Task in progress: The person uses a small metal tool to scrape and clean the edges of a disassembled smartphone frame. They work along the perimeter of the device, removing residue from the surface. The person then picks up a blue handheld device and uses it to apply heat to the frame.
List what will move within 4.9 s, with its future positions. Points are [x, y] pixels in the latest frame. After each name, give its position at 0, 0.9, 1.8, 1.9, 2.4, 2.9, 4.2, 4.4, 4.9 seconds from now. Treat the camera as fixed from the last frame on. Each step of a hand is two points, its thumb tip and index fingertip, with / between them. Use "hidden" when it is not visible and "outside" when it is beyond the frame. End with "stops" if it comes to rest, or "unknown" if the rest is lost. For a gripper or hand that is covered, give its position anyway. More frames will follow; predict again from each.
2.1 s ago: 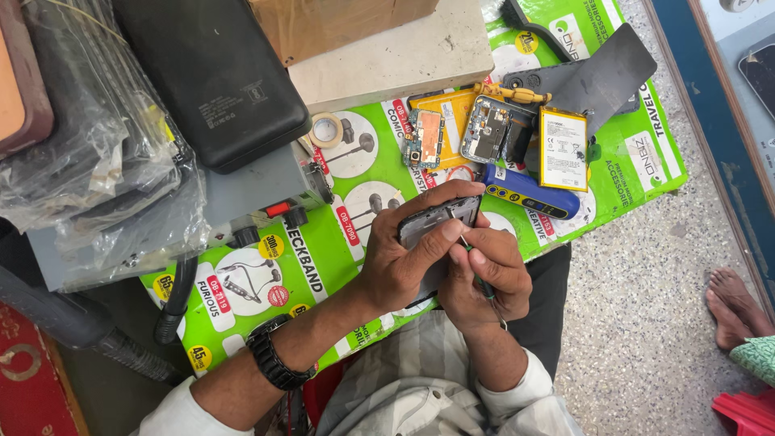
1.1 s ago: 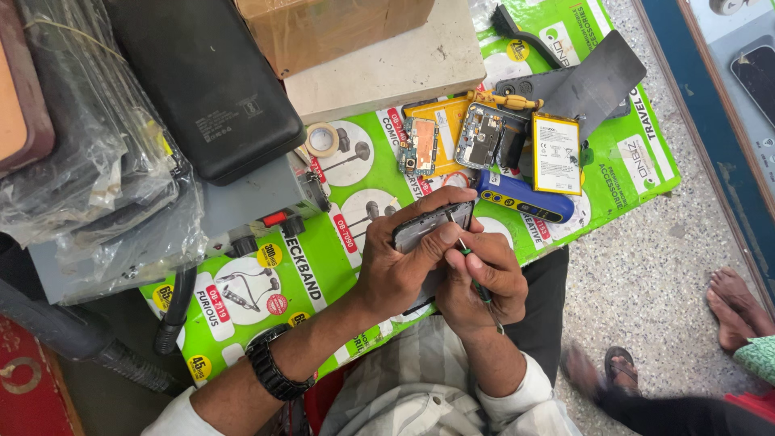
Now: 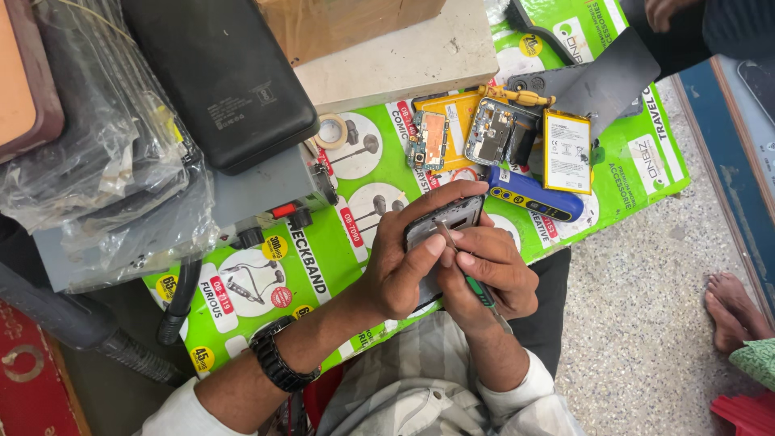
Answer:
green-handled metal scraper tool: [473, 281] [486, 273] [481, 279] [485, 278] [467, 277] [484, 271] [482, 283] [489, 286] [487, 274]
left hand: [438, 242]/[479, 190] [455, 222]/[475, 195] [455, 233]/[481, 198] [460, 230]/[481, 199] [431, 237]/[475, 185] [456, 225]/[473, 191] [454, 233]/[485, 192] [463, 233]/[486, 200] [439, 240]/[471, 182]
right hand: [443, 253]/[463, 257] [460, 236]/[475, 247] [456, 243]/[477, 255] [461, 239]/[482, 251] [432, 248]/[451, 256] [458, 239]/[475, 245] [454, 244]/[475, 257] [463, 244]/[484, 259] [458, 241]/[478, 246]

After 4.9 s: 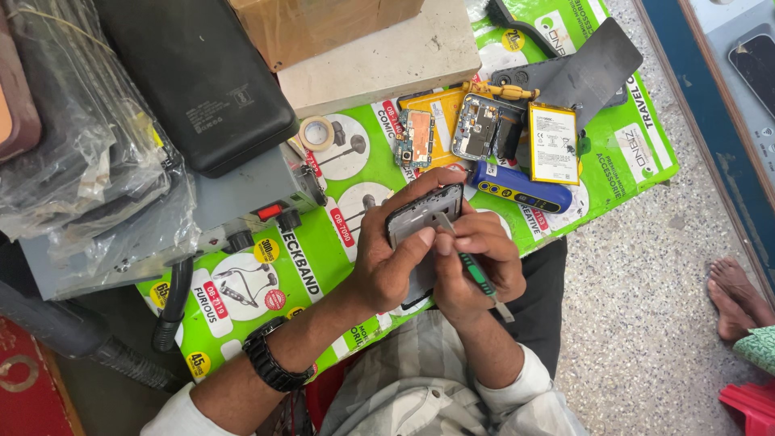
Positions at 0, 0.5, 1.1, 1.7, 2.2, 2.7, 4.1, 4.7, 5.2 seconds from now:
left hand: [423, 235]/[453, 176] [432, 226]/[455, 179] [441, 217]/[456, 181] [430, 217]/[457, 184] [425, 225]/[456, 180] [423, 229]/[455, 178] [445, 216]/[454, 188] [436, 225]/[456, 186] [451, 212]/[454, 183]
right hand: [444, 236]/[463, 239] [440, 235]/[451, 233] [445, 233]/[455, 236] [438, 235]/[449, 240] [436, 243]/[448, 243] [432, 241]/[443, 241] [451, 232]/[459, 233] [439, 242]/[449, 243] [450, 229]/[461, 228]

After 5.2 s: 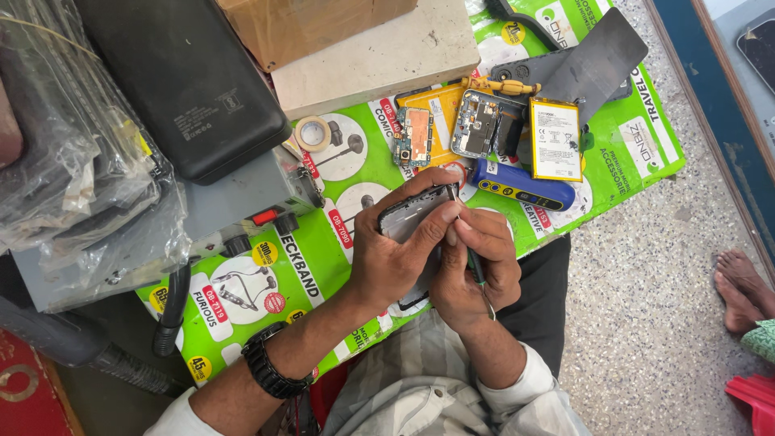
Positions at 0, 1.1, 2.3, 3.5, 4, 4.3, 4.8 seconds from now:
green-handled metal scraper tool: [473, 256] [474, 256] [483, 266] [485, 273] [482, 263] [475, 264] [481, 265]
left hand: [449, 209]/[452, 179] [453, 211]/[449, 177] [475, 226]/[470, 191] [461, 230]/[468, 186] [449, 229]/[458, 181] [444, 226]/[456, 183] [447, 233]/[460, 182]
right hand: [449, 225]/[459, 225] [452, 223]/[462, 221] [473, 235]/[487, 240] [477, 240]/[487, 241] [458, 237]/[461, 243] [453, 236]/[458, 245] [466, 237]/[493, 262]

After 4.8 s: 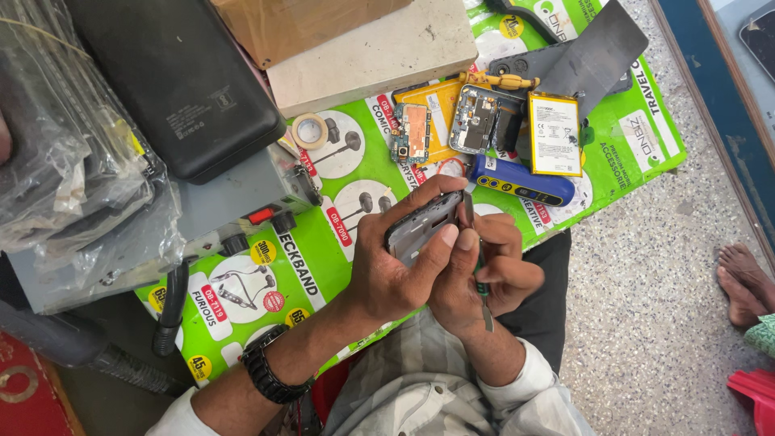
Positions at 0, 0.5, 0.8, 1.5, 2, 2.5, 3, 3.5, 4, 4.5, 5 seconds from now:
silver and black smartphone frame: [421, 245] [417, 242] [415, 241] [417, 248] [420, 251] [423, 249] [375, 259] [376, 257] [379, 259] [380, 257] [388, 271]
green-handled metal scraper tool: [480, 265] [475, 255] [475, 260] [458, 274] [443, 277] [462, 278] [507, 219] [493, 245] [493, 243] [493, 240] [480, 237]
left hand: [445, 234]/[457, 182] [432, 228]/[447, 175] [435, 226]/[446, 174] [374, 221]/[452, 182] [380, 220]/[457, 187] [387, 222]/[456, 188] [390, 161]/[431, 203] [388, 163]/[430, 199] [389, 164]/[436, 208] [385, 161]/[436, 205] [409, 172]/[450, 234]
right hand: [464, 237]/[491, 262] [458, 221]/[465, 248] [462, 227]/[470, 251] [443, 242]/[454, 270] [418, 255]/[437, 282] [449, 266]/[479, 279] [476, 205]/[495, 197] [465, 223]/[487, 230] [460, 221]/[486, 225] [462, 217]/[483, 223] [449, 220]/[474, 225]

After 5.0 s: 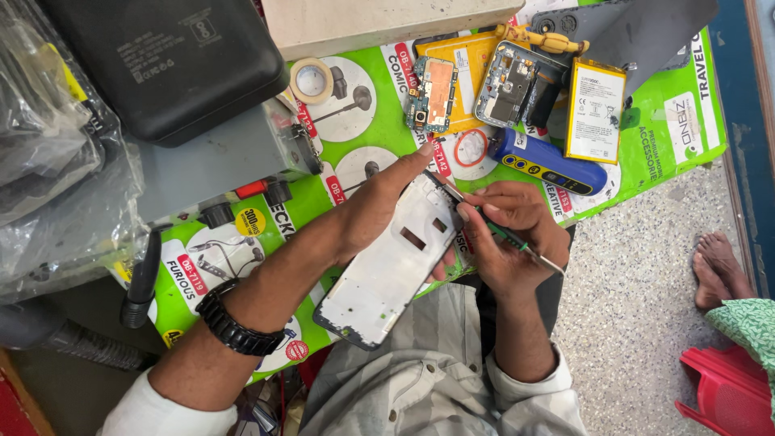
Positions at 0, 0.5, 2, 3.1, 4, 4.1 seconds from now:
silver and black smartphone frame: [390, 260] [402, 267] stops
left hand: [426, 143]/[465, 221] [434, 148]/[473, 236] [426, 136]/[485, 227] stops

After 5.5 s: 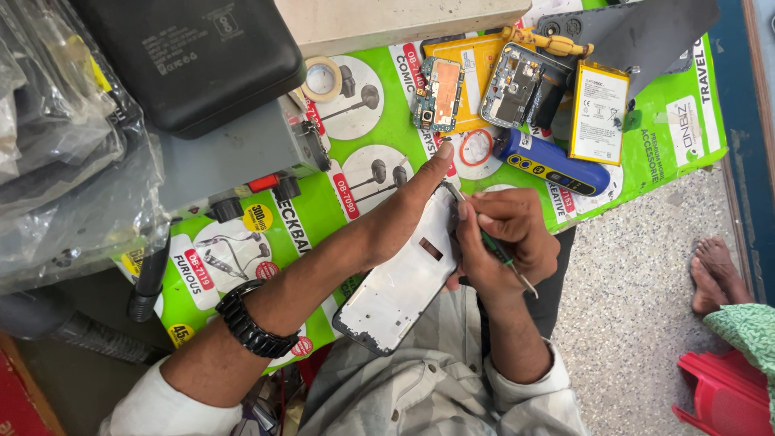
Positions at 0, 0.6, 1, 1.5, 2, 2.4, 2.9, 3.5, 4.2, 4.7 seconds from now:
green-handled metal scraper tool: [493, 242] [509, 244] [500, 231] [492, 239] [490, 256] [499, 243] [494, 245] [500, 249] [504, 257] [502, 250]
left hand: [434, 152]/[475, 206] [419, 146]/[454, 147] [439, 159]/[475, 201] [432, 154]/[479, 192] [444, 162]/[456, 201] [441, 163]/[471, 187] [445, 161]/[466, 175] [445, 167]/[460, 173] [446, 159]/[472, 175] [448, 166]/[474, 233]
right hand: [464, 199]/[489, 230] [477, 198]/[500, 224] [463, 200]/[491, 221] [454, 212]/[484, 231] [462, 204]/[483, 238] [464, 204]/[490, 228] [456, 206]/[486, 233] [458, 206]/[488, 233] [471, 207]/[492, 236] [452, 215]/[482, 237]

